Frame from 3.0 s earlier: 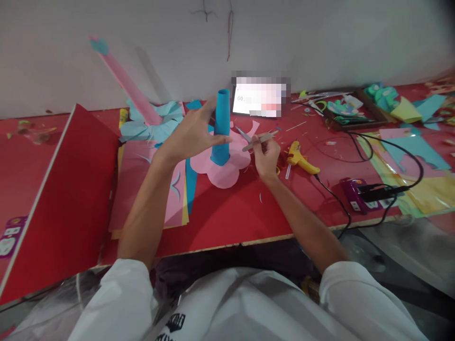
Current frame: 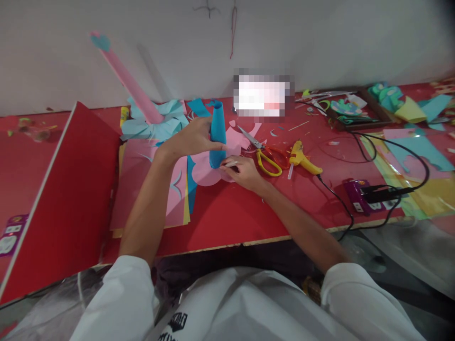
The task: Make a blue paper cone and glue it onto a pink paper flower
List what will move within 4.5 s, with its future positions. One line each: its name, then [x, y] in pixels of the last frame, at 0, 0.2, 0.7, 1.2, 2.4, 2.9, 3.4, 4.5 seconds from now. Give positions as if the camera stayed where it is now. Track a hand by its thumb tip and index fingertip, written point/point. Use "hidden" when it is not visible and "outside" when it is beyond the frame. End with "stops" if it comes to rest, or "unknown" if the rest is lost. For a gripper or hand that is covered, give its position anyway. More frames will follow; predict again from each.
pink paper flower with blue cone: [218, 157] [218, 157] [218, 157] [218, 157] hidden [216, 148] [221, 150] [224, 153]
slim craft knife: [230, 164] [230, 164] [230, 163] [236, 155] [267, 138] [266, 139] hidden [240, 150]
right hand: [220, 166]/[219, 169] [219, 166]/[219, 170] [220, 166]/[220, 171] [226, 159]/[232, 167] [261, 132]/[257, 143] [262, 132]/[257, 141] unknown

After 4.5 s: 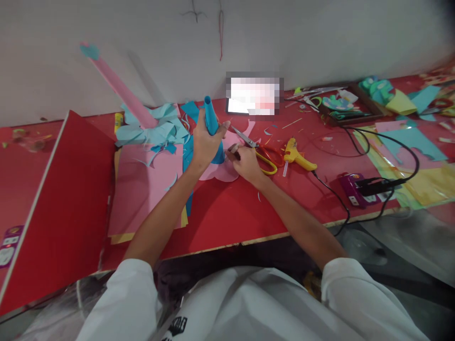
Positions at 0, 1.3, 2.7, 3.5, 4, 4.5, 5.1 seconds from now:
slim craft knife: [234, 151] [230, 160] [233, 158] [243, 151] stops
left hand: [229, 119]/[219, 116] [230, 120]/[215, 121] [197, 111]/[209, 110] [200, 106]/[198, 123] [207, 112]/[204, 117] [210, 114]/[206, 119] [210, 115]/[206, 119]
right hand: [224, 150]/[231, 158] [218, 157]/[223, 164] [220, 159]/[218, 162] [233, 149]/[228, 155] stops

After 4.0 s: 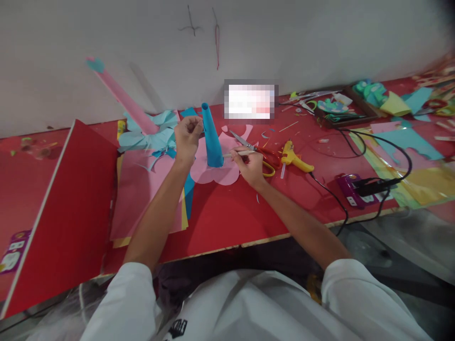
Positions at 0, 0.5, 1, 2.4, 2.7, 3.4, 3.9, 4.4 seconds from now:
slim craft knife: [242, 153] [242, 153] [242, 154] [240, 155] [242, 151] [234, 153] stops
left hand: [205, 119]/[203, 123] [208, 121]/[204, 125] [208, 121]/[205, 125] [193, 108]/[193, 132] [187, 106]/[202, 106] [220, 126]/[217, 123] [220, 126]/[216, 124] [222, 130]/[219, 125]
right hand: [233, 151]/[229, 157] [232, 151]/[228, 157] [231, 151]/[227, 156] [231, 152]/[226, 157] [232, 149]/[229, 156] [228, 154]/[223, 153] stops

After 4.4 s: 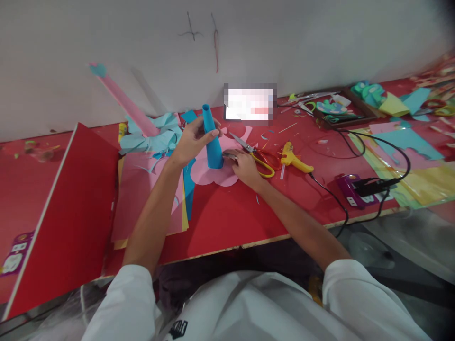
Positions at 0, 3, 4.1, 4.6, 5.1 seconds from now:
pink paper flower with blue cone: [215, 156] [215, 157] [200, 142] [200, 145] [195, 144]
slim craft knife: [231, 156] [232, 158] hidden [234, 152] [229, 170]
left hand: [221, 132]/[219, 127] [225, 137]/[219, 135] [169, 105]/[180, 115] [170, 115]/[179, 120] [158, 116]/[170, 122]
right hand: [229, 158]/[221, 155] [224, 162]/[227, 168] unknown

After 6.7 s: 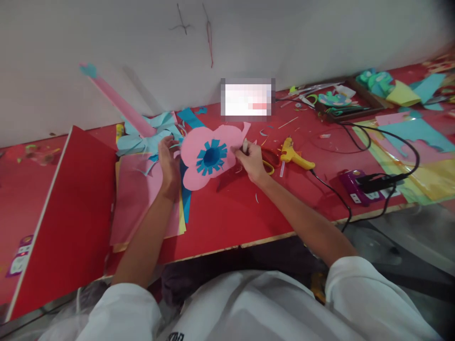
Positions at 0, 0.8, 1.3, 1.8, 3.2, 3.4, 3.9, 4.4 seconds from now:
pink paper flower with blue cone: [210, 156] [213, 141] [192, 138] [208, 147] [204, 144] stops
slim craft knife: [245, 147] [249, 147] [227, 158] hidden [227, 165] stops
left hand: [165, 135]/[177, 140] [206, 165]/[201, 163] [179, 150]/[183, 156] [195, 156]/[196, 164] [189, 153]/[193, 161] [192, 154]/[195, 162] [193, 154]/[196, 161] [190, 154]/[192, 160]
right hand: [230, 145]/[246, 156] [235, 142]/[245, 152] [224, 157]/[226, 149] [213, 172]/[209, 174] [242, 142]/[242, 141] [230, 148]/[234, 146] [240, 142]/[242, 145] [226, 155]/[228, 159]

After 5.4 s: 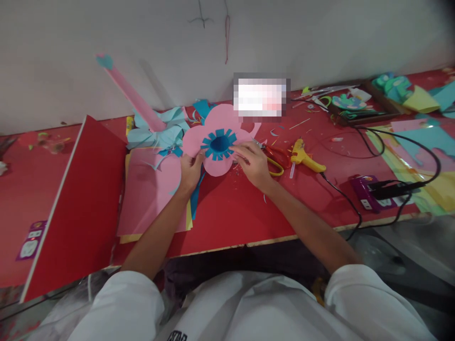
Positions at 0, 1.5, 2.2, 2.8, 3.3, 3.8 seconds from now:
right hand: [235, 154]/[228, 151] [228, 161]/[226, 163] [226, 161]/[226, 161] [228, 161]/[226, 163] [228, 164]/[226, 166] [232, 168]/[235, 180]

